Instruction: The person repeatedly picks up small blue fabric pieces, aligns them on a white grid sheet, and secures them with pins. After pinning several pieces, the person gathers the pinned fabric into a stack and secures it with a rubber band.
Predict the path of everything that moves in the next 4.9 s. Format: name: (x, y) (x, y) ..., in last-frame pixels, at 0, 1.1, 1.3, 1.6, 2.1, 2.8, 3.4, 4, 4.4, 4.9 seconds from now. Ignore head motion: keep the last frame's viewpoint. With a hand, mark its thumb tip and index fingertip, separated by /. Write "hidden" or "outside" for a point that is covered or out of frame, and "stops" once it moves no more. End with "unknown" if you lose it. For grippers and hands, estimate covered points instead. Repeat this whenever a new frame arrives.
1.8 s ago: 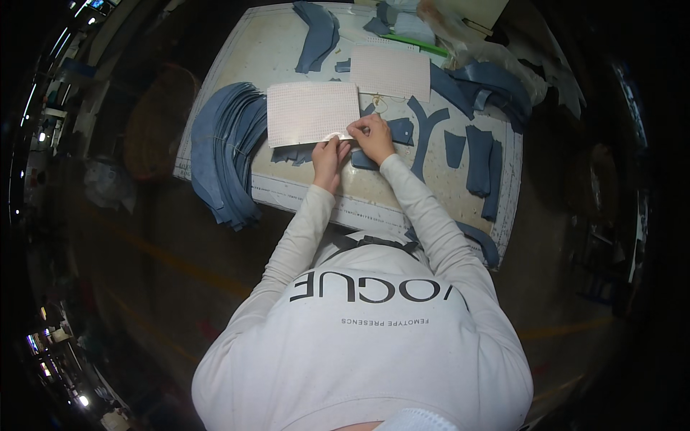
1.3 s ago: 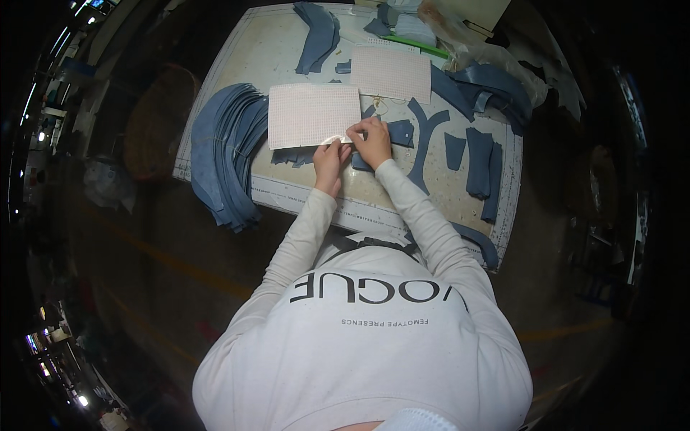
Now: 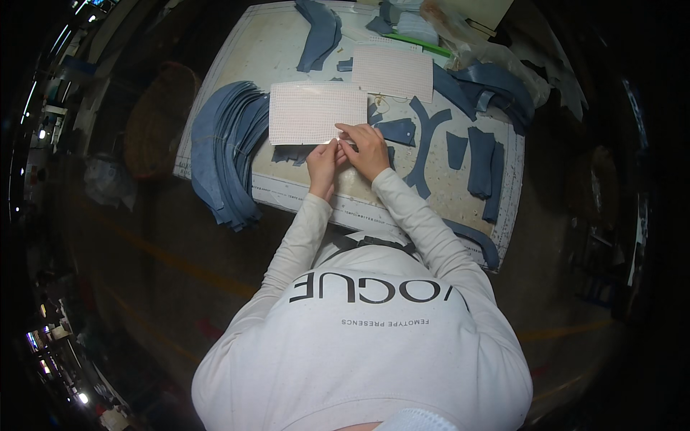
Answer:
white grid sticker sheet: (318, 112) (319, 111) (319, 111) (319, 110) (311, 111) (328, 121) stops
stack of small blue fabric pieces: (365, 160) (365, 160) (365, 160) (365, 160) (365, 160) (379, 161) stops
left hand: (332, 139)/(339, 143) (331, 138)/(333, 141) (331, 137)/(334, 140) (328, 137)/(333, 139) (326, 135)/(332, 143) (379, 175)/(381, 156) (375, 171)/(381, 155) (377, 172)/(379, 154) (374, 162)/(377, 150) (378, 170)/(378, 154)
right hand: (343, 143)/(339, 127) (340, 140)/(335, 112) (342, 136)/(342, 105) (338, 140)/(324, 110) (345, 134)/(346, 106) (388, 164)/(391, 161) (386, 164)/(387, 160) (386, 163)/(385, 139) (394, 153)/(396, 136) (397, 150)/(397, 138)

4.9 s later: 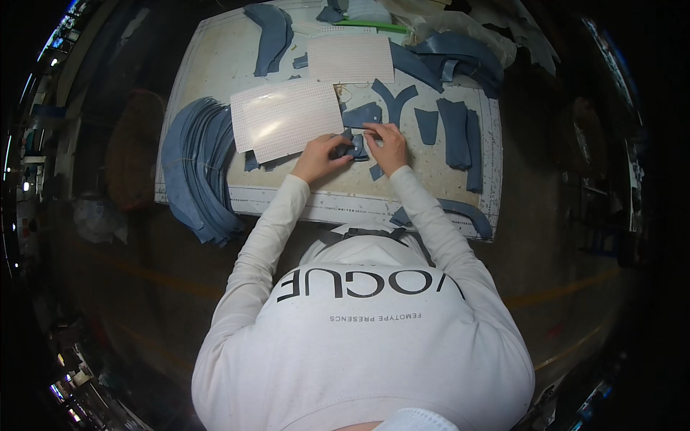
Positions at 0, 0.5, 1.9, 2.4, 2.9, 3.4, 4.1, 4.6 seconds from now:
stack of small blue fabric pieces: (350, 149) (352, 147) (347, 151) (346, 147) (348, 147) (347, 149) (335, 153) (335, 153)
left hand: (351, 161)/(348, 144) (340, 152)/(345, 139) (351, 164)/(347, 150) (347, 158)/(347, 148) (346, 155)/(346, 145) (346, 159)/(344, 147) (305, 156)/(309, 155) (299, 135)/(302, 136)
right hand: (368, 136)/(365, 124) (363, 146)/(363, 132) (361, 149)/(361, 143) (360, 148)/(355, 138) (362, 142)/(365, 131) (365, 136)/(364, 130) (369, 113)/(376, 107) (320, 135)/(317, 128)

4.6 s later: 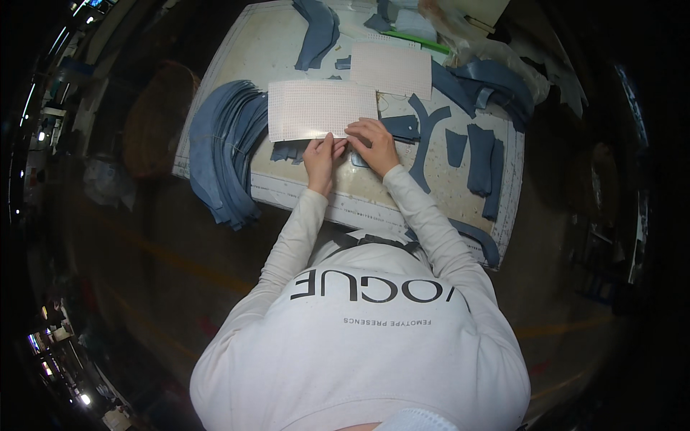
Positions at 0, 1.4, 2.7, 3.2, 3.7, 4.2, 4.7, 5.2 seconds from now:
white grid sticker sheet: (322, 112) (293, 94) (317, 105) stops
stack of small blue fabric pieces: (361, 158) (361, 158) (380, 158) stops
left hand: (331, 135)/(333, 136) (288, 108)/(291, 111) (378, 169)/(377, 155) (370, 164)/(374, 155) (373, 169)/(372, 161) (374, 172)/(375, 163) (374, 171)/(381, 161) (369, 168)/(375, 157)
right hand: (352, 138)/(350, 131) (369, 115)/(372, 101) (390, 157)/(389, 153) (392, 160)/(392, 151) (391, 157)/(392, 151) (385, 160)/(385, 155) (387, 161)/(389, 158) (386, 162)/(388, 160)

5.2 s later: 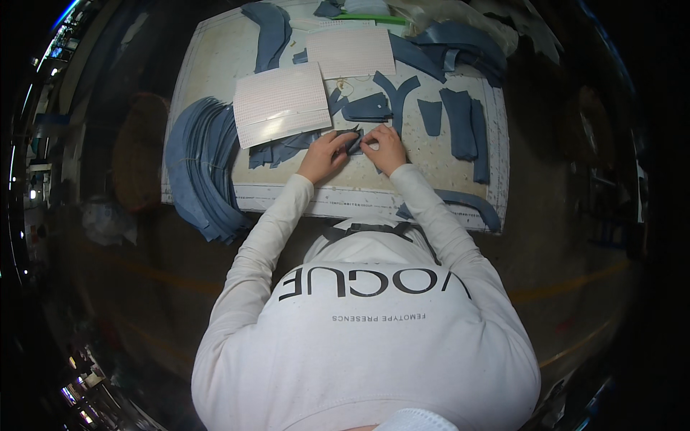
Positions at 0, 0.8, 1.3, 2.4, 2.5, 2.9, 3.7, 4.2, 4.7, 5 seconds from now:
stack of small blue fabric pieces: (351, 143) (355, 151) (360, 141) (358, 139) (358, 141) (348, 155) (354, 140) (352, 130) (446, 172) (445, 179)
thin rubber band: hidden hidden hidden hidden hidden (353, 91) (381, 142) hidden hidden hidden
left hand: (347, 155)/(351, 144) (362, 134)/(358, 116) (351, 154)/(352, 136) (362, 150)/(348, 130) (362, 152)/(348, 132) (352, 167)/(344, 147) (355, 147)/(366, 142) (357, 141)/(361, 133) (435, 175)/(430, 155) (431, 163)/(433, 157)
right hand: (364, 146)/(366, 143) (372, 121)/(371, 117) (373, 155)/(366, 127) (392, 109)/(374, 102) (383, 116)/(366, 108) (358, 99)/(354, 91) (385, 127)/(369, 117) (414, 129)/(387, 112) (447, 163)/(453, 154) (462, 160)/(464, 135)

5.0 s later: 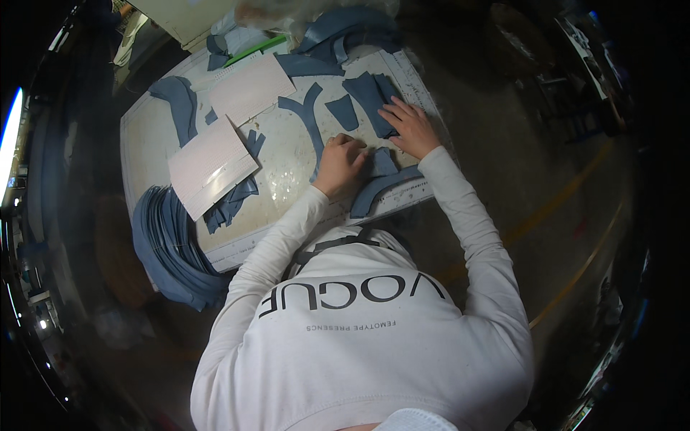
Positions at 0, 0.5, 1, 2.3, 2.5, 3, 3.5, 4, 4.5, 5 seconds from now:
stack of long blue fabric pieces: (371, 103) (368, 100) (369, 101) (286, 134) (268, 167) (236, 193) (281, 187) (282, 192) (270, 192) (271, 201)
left hand: (364, 155)/(363, 148) (360, 128)/(370, 127) (359, 115)/(369, 122) (278, 141)/(280, 127) (267, 177)/(263, 158) (226, 210)/(236, 184) (282, 202)/(269, 194) (293, 213)/(272, 194) (262, 210)/(256, 205) (241, 211)/(237, 208)
right hand: (394, 137)/(382, 113) (386, 122)/(373, 107) (383, 117)/(372, 105) (377, 118)/(376, 118) (365, 111)/(365, 111) (261, 176)/(258, 186) (278, 170)/(279, 152) (284, 192)/(290, 170) (284, 181)/(280, 165) (283, 86)/(294, 76)

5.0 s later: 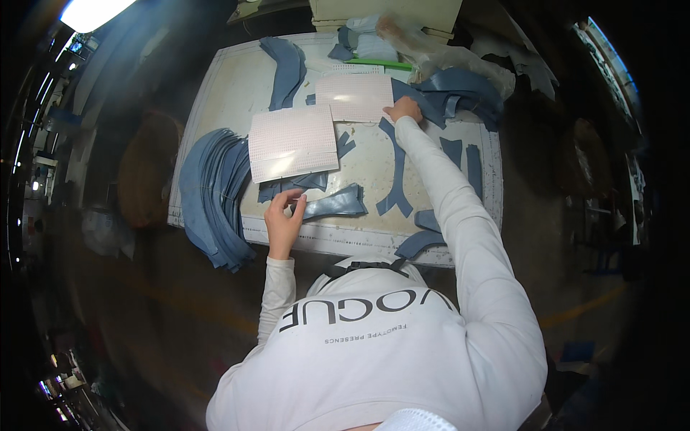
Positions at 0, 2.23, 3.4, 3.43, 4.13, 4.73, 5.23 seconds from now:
white grid sticker sheet: (355, 98) (273, 182) (277, 183) (278, 183) (276, 176) (276, 178) (283, 172)
left hand: (303, 197)/(299, 192) (313, 195)/(317, 192) (310, 197)/(322, 198) (310, 197)/(322, 198) (307, 193)/(311, 194) (311, 192)/(313, 190) (313, 193)/(317, 195)
right hand: (385, 107)/(398, 104) (323, 193)/(322, 188) (318, 198)/(305, 178) (318, 198)/(304, 179) (321, 191)/(307, 172) (321, 193)/(305, 172) (324, 192)/(309, 167)

